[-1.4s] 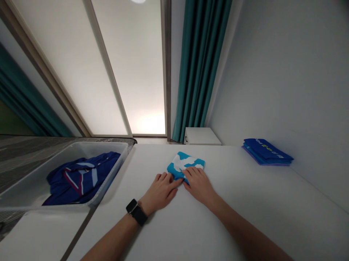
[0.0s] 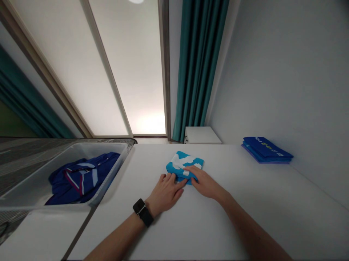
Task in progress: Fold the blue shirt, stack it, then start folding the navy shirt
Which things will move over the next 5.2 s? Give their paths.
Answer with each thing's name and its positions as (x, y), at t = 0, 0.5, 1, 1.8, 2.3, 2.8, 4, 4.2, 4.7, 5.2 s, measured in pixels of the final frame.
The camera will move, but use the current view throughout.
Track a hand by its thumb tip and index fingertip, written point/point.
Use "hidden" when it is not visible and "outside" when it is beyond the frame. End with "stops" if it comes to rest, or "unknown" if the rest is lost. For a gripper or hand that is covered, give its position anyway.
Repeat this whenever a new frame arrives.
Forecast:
left hand: (182, 189)/(187, 180) (181, 190)/(187, 180) (183, 199)/(187, 185) (181, 201)/(183, 184) (174, 194)/(179, 184) (171, 167)/(171, 166) (166, 166)/(169, 157) (168, 165)/(172, 158) (173, 173)/(175, 163) (173, 172)/(176, 163)
right hand: (193, 178)/(183, 169) (190, 181)/(182, 171) (190, 179)/(182, 170) (194, 183)/(183, 174) (195, 186)/(187, 178) (195, 188)/(184, 174) (190, 188)/(178, 177) (197, 186)/(183, 180) (189, 187)/(185, 174) (190, 184)/(186, 174)

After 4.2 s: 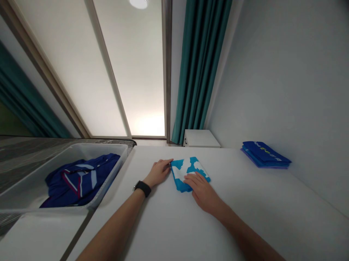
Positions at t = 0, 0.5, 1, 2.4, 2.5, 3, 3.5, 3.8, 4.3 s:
folded light blue shirt with white print: (189, 170) (191, 171) (192, 171) (196, 171) stops
left hand: (168, 168)/(173, 160) (173, 176)/(176, 166) (173, 175)/(176, 166) (185, 186)/(183, 186) (184, 185)/(184, 185) (185, 184)/(184, 185) (182, 181)/(182, 182) (182, 180)/(183, 180) (177, 174)/(181, 172)
right hand: (197, 190)/(184, 184) (190, 190)/(186, 178) (190, 187)/(187, 178) (193, 184)/(190, 181) (195, 185)/(190, 181) (199, 186)/(192, 183) (196, 193)/(191, 187) (199, 195)/(189, 186) (200, 191)/(191, 183)

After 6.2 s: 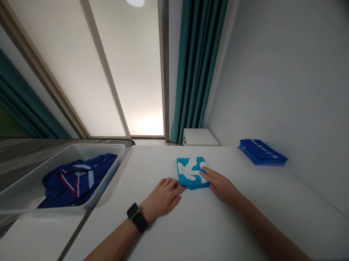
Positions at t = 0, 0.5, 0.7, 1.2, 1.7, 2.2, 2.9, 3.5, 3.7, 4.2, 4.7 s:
folded light blue shirt with white print: (193, 172) (193, 172) (192, 172) (194, 172) (192, 172) (192, 173) (193, 169) (188, 180) stops
left hand: (180, 197)/(186, 190) (174, 184)/(178, 179) (176, 174)/(177, 163) (190, 169)/(188, 159) (191, 172)/(188, 161) (183, 169)/(182, 160) (208, 192)/(207, 176) (170, 185)/(178, 177) (171, 179)/(174, 167) (184, 189)/(182, 170) (157, 167)/(159, 161)
right hand: (214, 183)/(199, 173) (214, 189)/(199, 174) (212, 191)/(198, 175) (198, 167)/(195, 158) (195, 171)/(194, 161) (198, 169)/(197, 160) (202, 166)/(198, 157) (208, 199)/(200, 187) (206, 184)/(198, 181) (184, 178)/(180, 167) (207, 163)/(202, 161)

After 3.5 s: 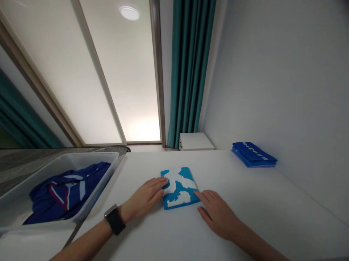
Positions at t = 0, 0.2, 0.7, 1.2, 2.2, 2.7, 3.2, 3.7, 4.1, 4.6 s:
folded light blue shirt with white print: (180, 187) (180, 188) (176, 188) (178, 187) (179, 187) (180, 186) (179, 183) (180, 183) (196, 179) (237, 180)
left hand: (163, 192)/(171, 184) (164, 186)/(167, 173) (177, 196)/(175, 176) (150, 175)/(153, 168) (165, 193)/(165, 174) (182, 169)/(179, 172) (171, 170)/(171, 171) (171, 171)/(172, 170) (187, 168)/(187, 168) (225, 166)/(223, 169)
right hand: (201, 205)/(194, 193) (199, 190)/(192, 187) (178, 185)/(174, 173) (200, 168)/(196, 166) (179, 171)/(180, 171) (180, 168)/(181, 165) (181, 162)/(182, 160) (185, 167)/(183, 169) (200, 164)/(196, 164) (239, 165)/(235, 166)

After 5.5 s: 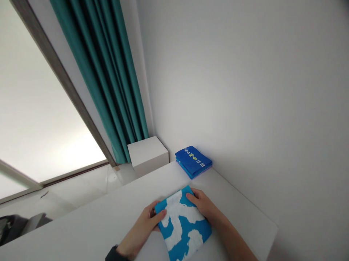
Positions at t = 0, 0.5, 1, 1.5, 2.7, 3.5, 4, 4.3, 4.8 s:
folded light blue shirt with white print: (182, 223) (191, 212) (193, 162) (191, 162) (190, 154) (191, 157) stops
left hand: (168, 210)/(170, 206) (177, 203)/(176, 202) (182, 156)/(183, 158) (182, 157)/(182, 158) (187, 157)/(184, 155) (188, 161)/(182, 159) (188, 160)/(182, 157) (182, 158)/(174, 153) (204, 164)/(206, 155)
right hand: (184, 194)/(183, 198) (193, 186)/(191, 190) (191, 147)/(191, 150) (196, 154)/(196, 152) (202, 152)/(200, 154) (204, 155)/(202, 155) (208, 155)/(205, 154) (212, 158)/(208, 156) (215, 173)/(210, 168)

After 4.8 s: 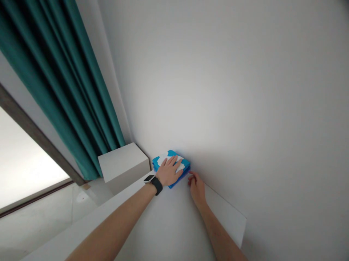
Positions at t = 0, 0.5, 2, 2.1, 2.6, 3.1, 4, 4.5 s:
left hand: (183, 172)/(184, 162) (179, 168)/(180, 159) (168, 175)/(163, 165) (167, 176)/(163, 165) unknown

